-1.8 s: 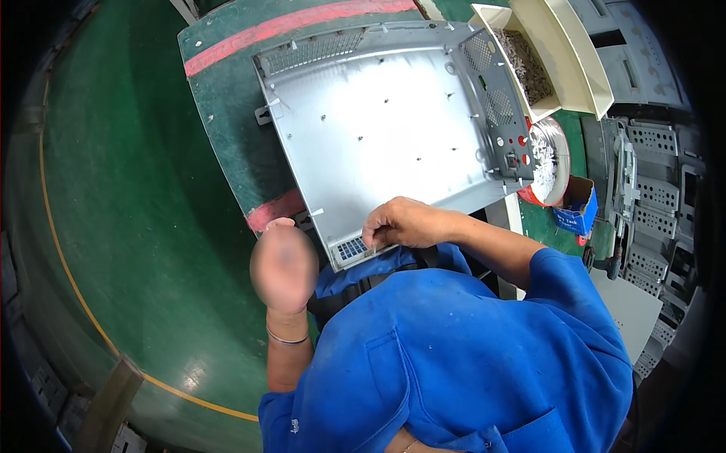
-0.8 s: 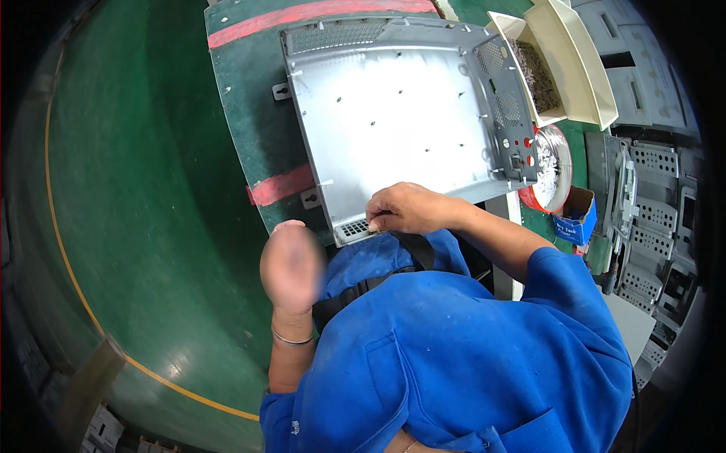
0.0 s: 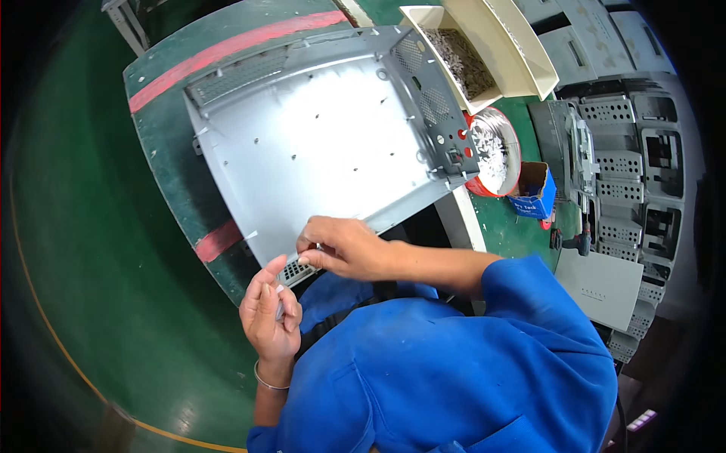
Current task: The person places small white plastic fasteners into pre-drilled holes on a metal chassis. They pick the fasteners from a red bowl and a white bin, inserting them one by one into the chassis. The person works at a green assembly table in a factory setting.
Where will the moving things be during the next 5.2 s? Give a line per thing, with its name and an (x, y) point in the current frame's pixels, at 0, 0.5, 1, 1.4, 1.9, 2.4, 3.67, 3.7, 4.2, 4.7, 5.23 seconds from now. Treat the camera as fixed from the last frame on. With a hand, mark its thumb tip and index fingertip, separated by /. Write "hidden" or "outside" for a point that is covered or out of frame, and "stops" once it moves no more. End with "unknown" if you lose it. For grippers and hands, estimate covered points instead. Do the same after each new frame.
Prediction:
handful of white plastic fasteners: (279, 308) (291, 287) (302, 266) (312, 249) (250, 260) (190, 271) (238, 264) (241, 263) (216, 289) (221, 294) (226, 289)
small white plastic fastener: hidden (342, 240) (383, 227) (384, 224) (384, 226) (380, 232) hidden hidden hidden hidden hidden
small white plastic fastener: hidden hidden hidden hidden hidden hidden (249, 259) (255, 256) (269, 257) (275, 257) (272, 263)
left hand: (261, 284)/(279, 258) (336, 236)/(340, 216) (310, 215)/(327, 216) (306, 217)/(322, 215) (274, 218)/(291, 212) (168, 246)/(177, 236) (212, 259)/(221, 242) (211, 261)/(219, 244) (195, 283)/(199, 277) (199, 287)/(203, 284) (204, 283)/(210, 280)
right hand: (306, 266)/(310, 255) (353, 237)/(347, 236) (389, 223)/(390, 226) (390, 221)/(392, 225) (391, 224)/(391, 224) (386, 231)/(393, 223) (261, 257)/(260, 253) (262, 247)/(261, 247) (281, 256)/(277, 257) (284, 254)/(279, 254) (281, 266)/(282, 261)

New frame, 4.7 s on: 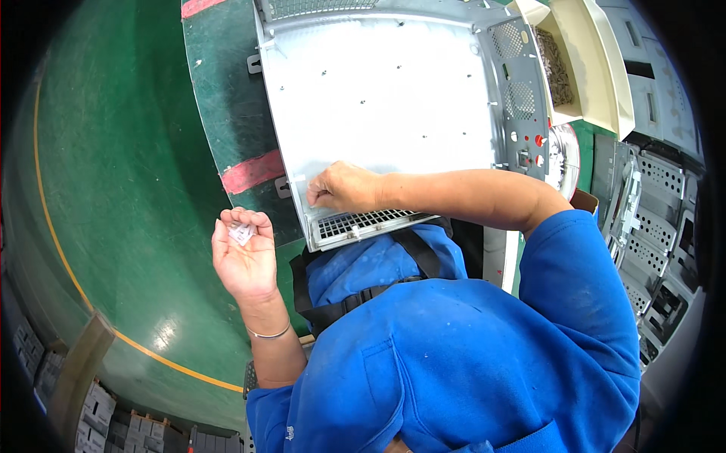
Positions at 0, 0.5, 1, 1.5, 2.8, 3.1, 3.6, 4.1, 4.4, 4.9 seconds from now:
handful of white plastic fasteners: (242, 233) (248, 229) (247, 229) (250, 232) (252, 238) (250, 240) (240, 247) (246, 268) (322, 235) (439, 185)
left hand: (218, 220)/(223, 218) (224, 217)/(233, 215) (223, 216)/(231, 213) (227, 220)/(234, 218) (231, 224)/(237, 223) (231, 226)/(235, 226) (220, 235)/(225, 234) (230, 249)/(236, 234) (320, 192)/(340, 183) (432, 165)/(443, 156)
right hand: (321, 203)/(316, 202) (315, 216)/(317, 211) (317, 205)/(315, 204) (317, 205)/(317, 202) (314, 219)/(319, 207) (312, 220)/(316, 203) (315, 214)/(319, 205) (362, 152)/(348, 144) (569, 141)/(569, 132) (508, 159)/(508, 152)

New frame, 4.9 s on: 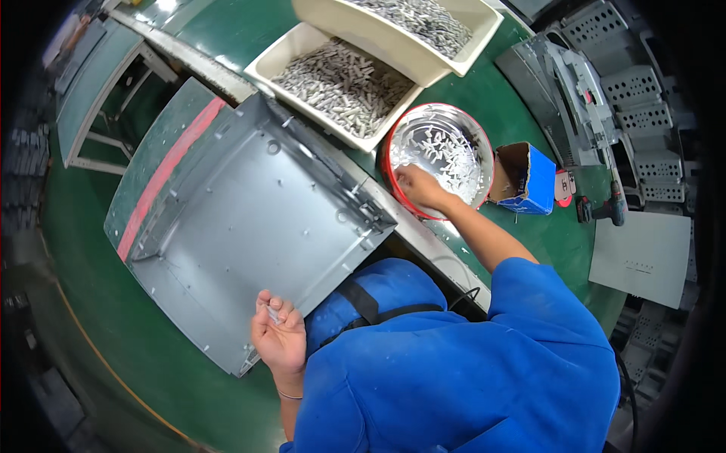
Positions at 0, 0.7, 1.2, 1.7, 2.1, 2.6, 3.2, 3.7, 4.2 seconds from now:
small white plastic fastener: hidden hidden hidden (408, 175) (417, 164) (242, 242) (229, 260) stops
left hand: (260, 305)/(263, 293) (358, 196)/(374, 196) (413, 205)/(410, 191) (268, 295)/(270, 285) (225, 331)/(222, 321) stops
right hand: (399, 189)/(398, 179) (398, 185)/(393, 183) (402, 186)/(396, 181) (417, 180)/(408, 173) (420, 163)/(418, 157) (251, 237)/(241, 240) (234, 253)/(231, 257) (236, 254)/(229, 258) (236, 257)/(235, 254)

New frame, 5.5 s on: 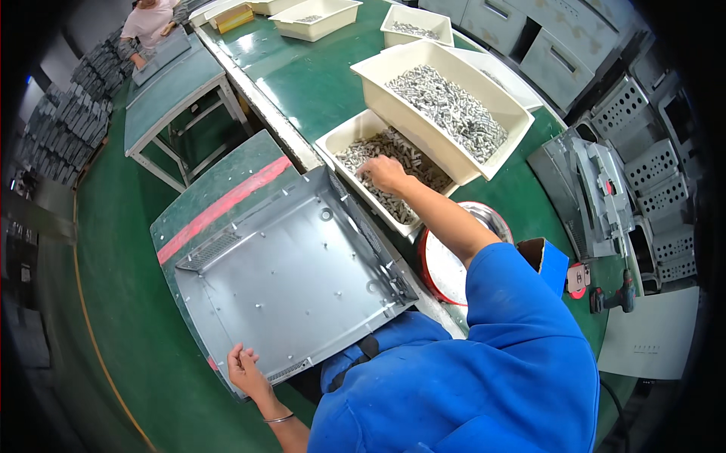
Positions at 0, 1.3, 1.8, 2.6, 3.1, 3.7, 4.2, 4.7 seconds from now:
bunch of grayish plastic fasteners: hidden (368, 178) (345, 166) (337, 165) (237, 290) (235, 306) (298, 307) (301, 312)
left hand: (241, 353)/(241, 345) (240, 354)/(240, 348) (244, 355)/(244, 348) (251, 346)/(249, 339) (253, 355)/(250, 348) stops
right hand: (377, 178)/(365, 173) (370, 185)/(370, 179) (351, 174)/(351, 170) (335, 154)/(324, 148) (236, 292)/(246, 291) (236, 311)/(239, 303) (307, 312)/(305, 303) (311, 319)/(309, 310)

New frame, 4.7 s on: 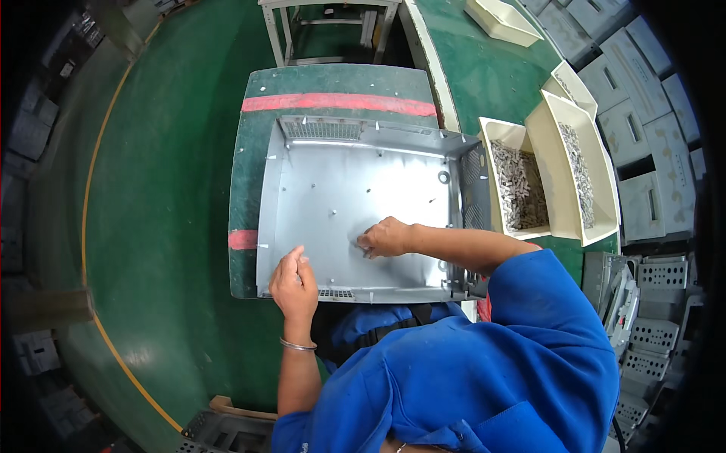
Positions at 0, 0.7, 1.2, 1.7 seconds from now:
bunch of grayish plastic fasteners: (362, 243) (290, 179) stops
right hand: (368, 256)/(369, 246) (291, 183)/(287, 179) (288, 186)/(287, 183) (290, 180)/(289, 178)

